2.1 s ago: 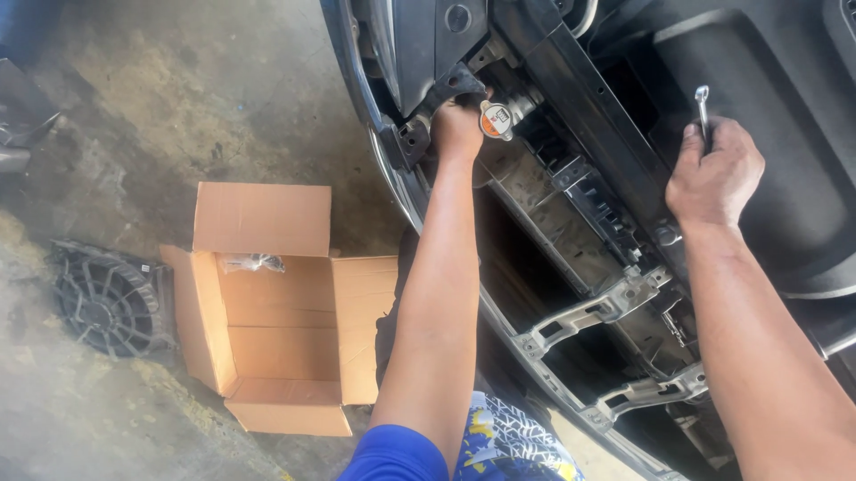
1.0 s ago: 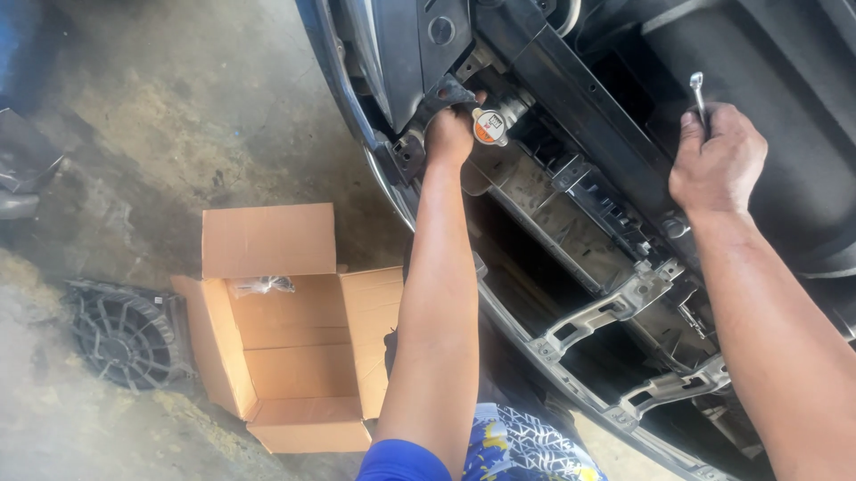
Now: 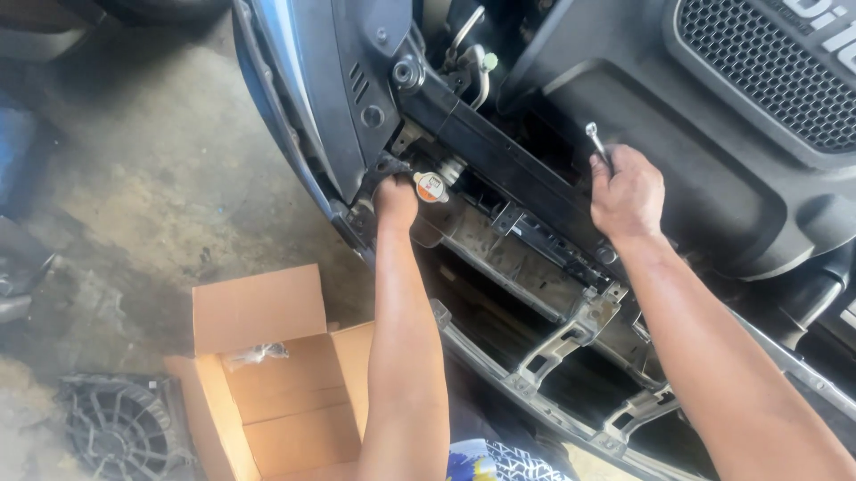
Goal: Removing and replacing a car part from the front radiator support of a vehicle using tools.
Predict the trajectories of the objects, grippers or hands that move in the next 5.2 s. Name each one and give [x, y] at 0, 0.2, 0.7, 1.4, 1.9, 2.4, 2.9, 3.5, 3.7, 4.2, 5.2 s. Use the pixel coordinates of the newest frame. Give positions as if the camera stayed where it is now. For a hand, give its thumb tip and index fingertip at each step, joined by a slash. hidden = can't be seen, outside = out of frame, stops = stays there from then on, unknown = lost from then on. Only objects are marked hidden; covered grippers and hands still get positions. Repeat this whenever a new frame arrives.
left hand: [404, 168]/[409, 169] [408, 173]/[410, 170] [392, 179]/[392, 188] [376, 197]/[377, 206] [405, 176]/[408, 174] [405, 172]/[409, 167] [406, 173]/[412, 178] [403, 172]/[407, 177] [402, 178]/[408, 186] [400, 171]/[408, 181] [404, 171]/[404, 178]

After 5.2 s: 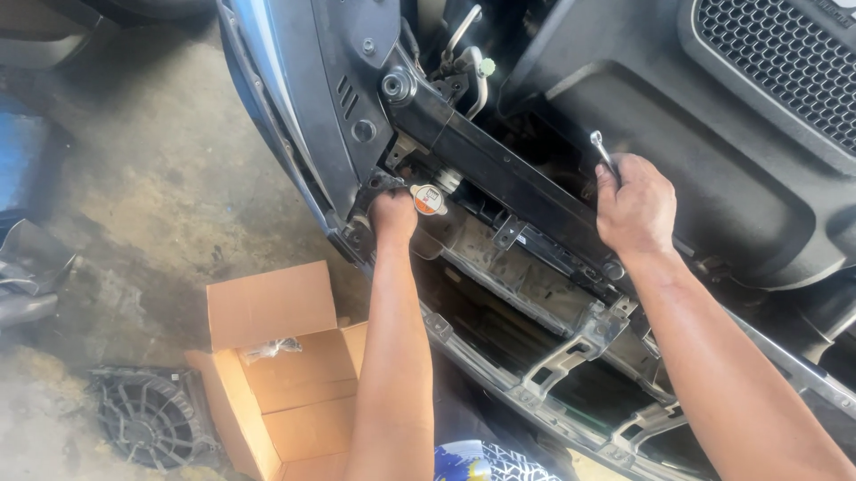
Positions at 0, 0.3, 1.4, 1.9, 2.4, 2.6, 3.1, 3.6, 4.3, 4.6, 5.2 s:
silver ring wrench: [606, 156] [607, 151] [400, 187] [402, 190] [402, 190] [402, 188] [517, 163] [598, 151] [581, 148] stops
right hand: [601, 165]/[606, 168] [603, 163]/[609, 165] [412, 197]/[416, 181] [425, 202]/[412, 175] [425, 203]/[410, 163] [424, 202]/[411, 171] [521, 185]/[517, 178] [609, 181]/[594, 169] [594, 171]/[588, 165] [590, 172]/[585, 170] [589, 174]/[584, 171]

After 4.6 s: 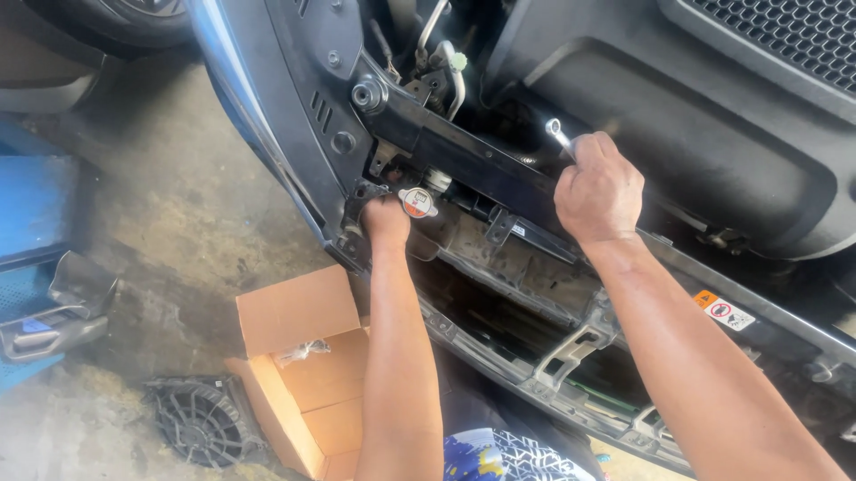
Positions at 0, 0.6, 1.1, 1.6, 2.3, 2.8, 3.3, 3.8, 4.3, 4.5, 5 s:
silver ring wrench: [563, 140] [562, 140] [561, 140] [560, 141] [561, 139] [562, 139] [563, 138] [560, 139] [559, 138] [555, 143] [559, 166]
left hand: [395, 184]/[397, 184] [397, 180]/[399, 182] [396, 176]/[395, 177] [394, 180]/[396, 183] [401, 175]/[399, 180] [397, 179]/[398, 180] [398, 174]/[397, 180] [394, 183]/[395, 180] [400, 174]/[401, 196] [388, 178]/[396, 197] [382, 198]/[377, 191]

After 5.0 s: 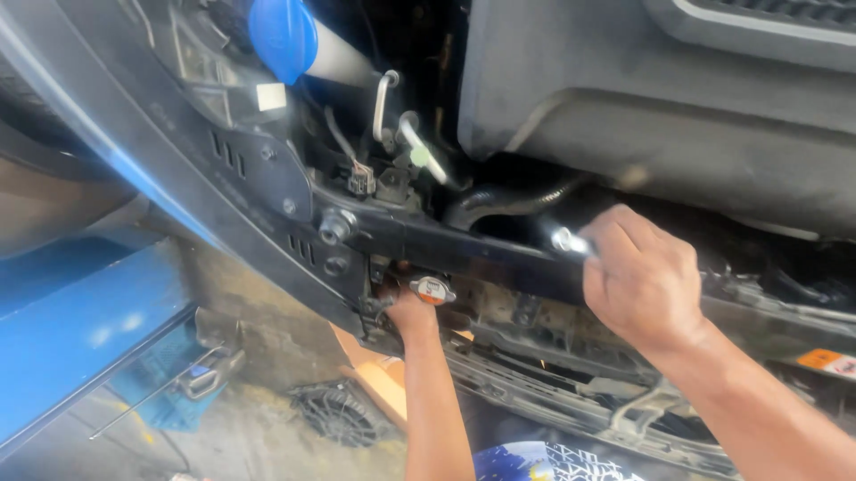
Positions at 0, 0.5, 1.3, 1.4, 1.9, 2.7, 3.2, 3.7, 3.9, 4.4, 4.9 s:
silver ring wrench: [575, 244] [598, 278] [590, 204] [595, 191] [585, 184] [569, 171] [563, 172] [560, 191] [559, 195] [540, 173] [556, 180]
left hand: [404, 262]/[398, 252] [415, 280]/[409, 276] [433, 251]/[423, 246] [427, 242]/[428, 242] [404, 224]/[410, 212] [405, 221]/[416, 220] [404, 221]/[418, 223] [398, 219]/[387, 205] [392, 224]/[397, 221] [394, 216]/[401, 213] [397, 215]/[407, 209]
right hand: [599, 248]/[589, 238] [608, 271]/[597, 250] [610, 213]/[599, 210] [614, 211]/[608, 209] [637, 198]/[632, 200] [611, 200]/[588, 200] [604, 200]/[589, 200] [603, 213]/[586, 206] [599, 217]/[590, 208] [585, 204]/[566, 193] [583, 197]/[561, 184]

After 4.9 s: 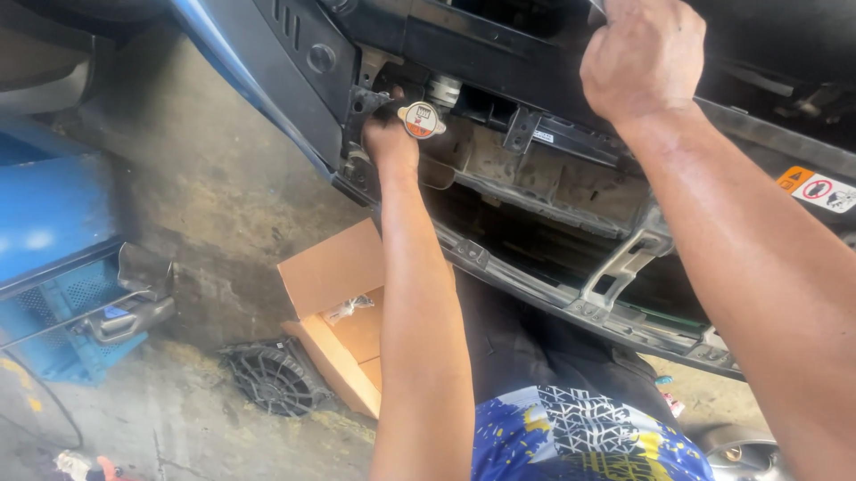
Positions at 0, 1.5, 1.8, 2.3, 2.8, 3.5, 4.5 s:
silver ring wrench: [597, 7] [581, 1] [584, 2] outside outside [573, 1] [588, 18]
left hand: [394, 95]/[405, 95] [390, 90]/[400, 100] [390, 92]/[395, 95] [390, 90]/[395, 96] [389, 91]/[384, 89] [389, 98]/[387, 98] [394, 88]/[408, 108]

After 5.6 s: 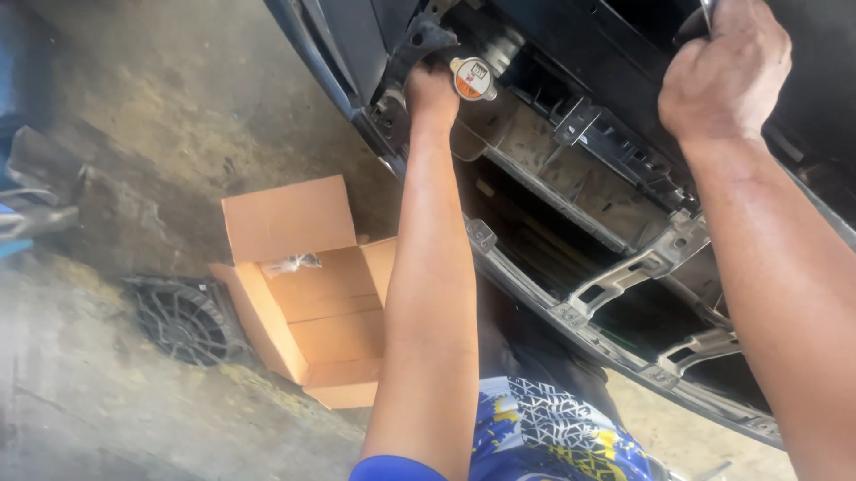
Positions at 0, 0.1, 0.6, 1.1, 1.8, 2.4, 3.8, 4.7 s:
silver ring wrench: [708, 13] [706, 20] outside outside [552, 185] outside outside outside
small metal bolt: hidden hidden hidden hidden [497, 239] [467, 167] hidden hidden
left hand: [440, 57]/[445, 48] [439, 53]/[448, 55] [442, 50]/[446, 53] [446, 45]/[438, 33] [514, 255]/[493, 224] [456, 147]/[455, 141] [476, 60]/[471, 57] [476, 55]/[474, 48]
right hand: [724, 57]/[698, 41] [724, 61]/[700, 40] [730, 53]/[700, 43] [747, 20]/outside [524, 208]/[537, 193] [632, 6]/outside outside outside

